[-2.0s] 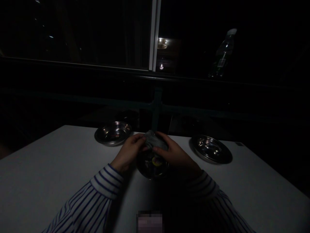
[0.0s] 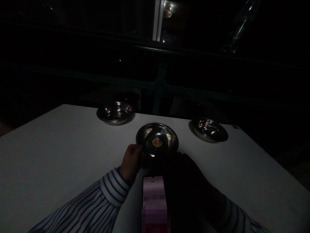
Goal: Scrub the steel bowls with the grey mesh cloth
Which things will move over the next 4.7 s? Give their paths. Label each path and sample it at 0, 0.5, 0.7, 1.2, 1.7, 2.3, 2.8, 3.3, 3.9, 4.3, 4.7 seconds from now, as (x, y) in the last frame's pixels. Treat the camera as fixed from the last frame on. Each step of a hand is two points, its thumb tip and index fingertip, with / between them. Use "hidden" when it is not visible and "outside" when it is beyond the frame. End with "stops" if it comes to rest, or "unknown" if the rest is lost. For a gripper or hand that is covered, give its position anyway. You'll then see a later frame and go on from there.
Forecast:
left hand: (143, 145)/(140, 147) (142, 145)/(143, 141) (143, 145)/(144, 140) (142, 145)/(141, 141) (140, 146)/(138, 140) (140, 144)/(140, 139) (141, 144)/(140, 139) (141, 144)/(137, 136) stops
right hand: (164, 172)/(158, 161) (157, 167)/(151, 159) (160, 169)/(155, 162) (162, 168)/(156, 162) (167, 169)/(162, 161) (167, 166)/(163, 158) (171, 165)/(167, 155) (172, 163)/(168, 155) (174, 162)/(169, 153) (171, 165)/(168, 154) (180, 140)/(174, 136)

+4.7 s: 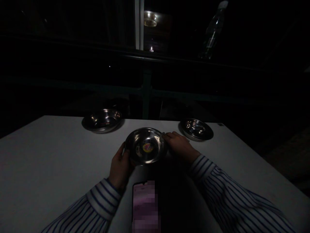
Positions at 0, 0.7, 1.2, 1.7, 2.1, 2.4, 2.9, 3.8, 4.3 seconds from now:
grey mesh cloth: (165, 137) (162, 132) (161, 132) (168, 142) (152, 130) (137, 131) (136, 132) (133, 134) (130, 138)
left hand: (132, 150)/(127, 142) (131, 148)/(130, 141) (132, 147)/(132, 141) stops
right hand: (169, 143)/(163, 139) (164, 137)/(161, 138) (161, 136)/(160, 138) (166, 141)/(164, 144) (153, 133)/(152, 134) (140, 133)/(139, 135) (140, 134)/(138, 135) (137, 135)/(137, 137) (133, 137)/(131, 139)

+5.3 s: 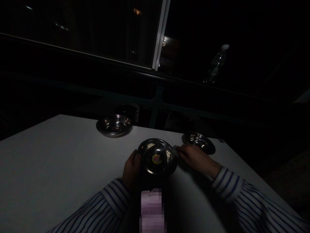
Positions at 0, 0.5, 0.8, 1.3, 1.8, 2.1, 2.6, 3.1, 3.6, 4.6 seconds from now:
grey mesh cloth: (176, 151) (150, 139) (138, 148) (139, 162) (163, 160) (176, 158) (181, 154) (178, 151) (178, 149) (180, 142)
steel bowl with sticker: (157, 157) (155, 158) (154, 159) (154, 154) (154, 155) (155, 155) (160, 157) (178, 159) stops
left hand: (142, 153)/(144, 150) (142, 153)/(146, 149) (140, 150)/(144, 153) (137, 149)/(142, 155) (139, 152)/(142, 150) (139, 152)/(140, 149) (138, 148)/(138, 149) (169, 141)/(164, 131) (172, 139)/(168, 144) (166, 136)/(157, 128)
right hand: (179, 154)/(177, 157) (152, 142)/(150, 143) (141, 151)/(139, 152) (142, 163)/(139, 165) (158, 175)/(153, 175) (183, 160)/(176, 160) (180, 147)/(176, 139) (179, 143)/(174, 133) (182, 139)/(179, 129) (190, 134)/(189, 129)

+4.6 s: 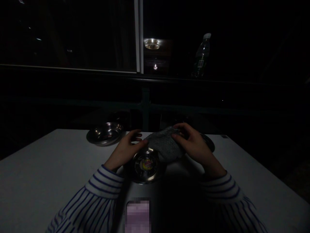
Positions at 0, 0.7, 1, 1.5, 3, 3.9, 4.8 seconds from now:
grey mesh cloth: (165, 144) (159, 141) (148, 140) (158, 139) (182, 134) (160, 137) (158, 152)
left hand: (148, 140)/(143, 132) (146, 134)/(145, 137) (146, 132)/(145, 136) (156, 138)/(154, 132) (171, 153)/(169, 140) (156, 137)/(153, 139) (144, 133)/(140, 130)
right hand: (173, 134)/(173, 128) (173, 132)/(174, 125) (169, 141)/(166, 129) (163, 141)/(157, 134) (198, 119)/(196, 114) (167, 142)/(170, 127) (182, 137)/(179, 120)

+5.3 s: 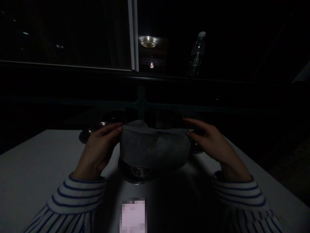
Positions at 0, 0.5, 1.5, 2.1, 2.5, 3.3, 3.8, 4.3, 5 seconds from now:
grey mesh cloth: (155, 147) (152, 139) (157, 146) (149, 141) (147, 158) (158, 154) (178, 144) (179, 147) (166, 141)
steel bowl with sticker: (139, 171) (139, 171) (139, 171) (139, 171) (139, 171) (139, 171) (142, 161) (139, 155) (146, 151)
left hand: (126, 130)/(124, 124) (124, 129)/(121, 123) (131, 131)/(130, 134) (147, 139)/(144, 131) (148, 141)/(149, 136) (150, 153)/(152, 151) (150, 167)/(149, 172) (154, 164)/(151, 169) (145, 138)/(148, 142)
right hand: (188, 132)/(182, 120) (188, 133)/(182, 128) (188, 126)/(185, 125) (157, 149)/(144, 140) (157, 147)/(151, 132) (160, 145)/(159, 144) (184, 138)/(177, 137) (183, 139)/(179, 139) (164, 140)/(161, 135)

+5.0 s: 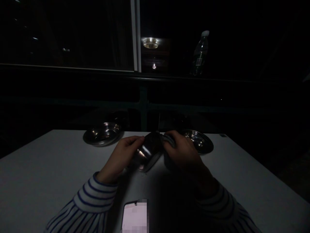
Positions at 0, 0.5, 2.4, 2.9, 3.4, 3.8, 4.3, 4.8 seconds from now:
grey mesh cloth: (168, 142) (151, 136) (150, 142) (153, 141) stops
steel bowl with sticker: (149, 152) (141, 155) (140, 155) (143, 157) (144, 157) (144, 151) (143, 157) (143, 153)
left hand: (147, 139)/(150, 143) (142, 133)/(145, 139) (142, 135)/(145, 138) (140, 137)/(143, 144) (143, 139)/(149, 148) (138, 136)/(144, 145) (140, 137)/(144, 147) (138, 136)/(145, 143)
right hand: (166, 141)/(163, 136) (151, 153)/(146, 138) (144, 161)/(140, 148) (146, 160)/(143, 147) (149, 157)/(148, 143) (144, 165)/(139, 152) (145, 163)/(144, 144) (144, 167)/(141, 149)

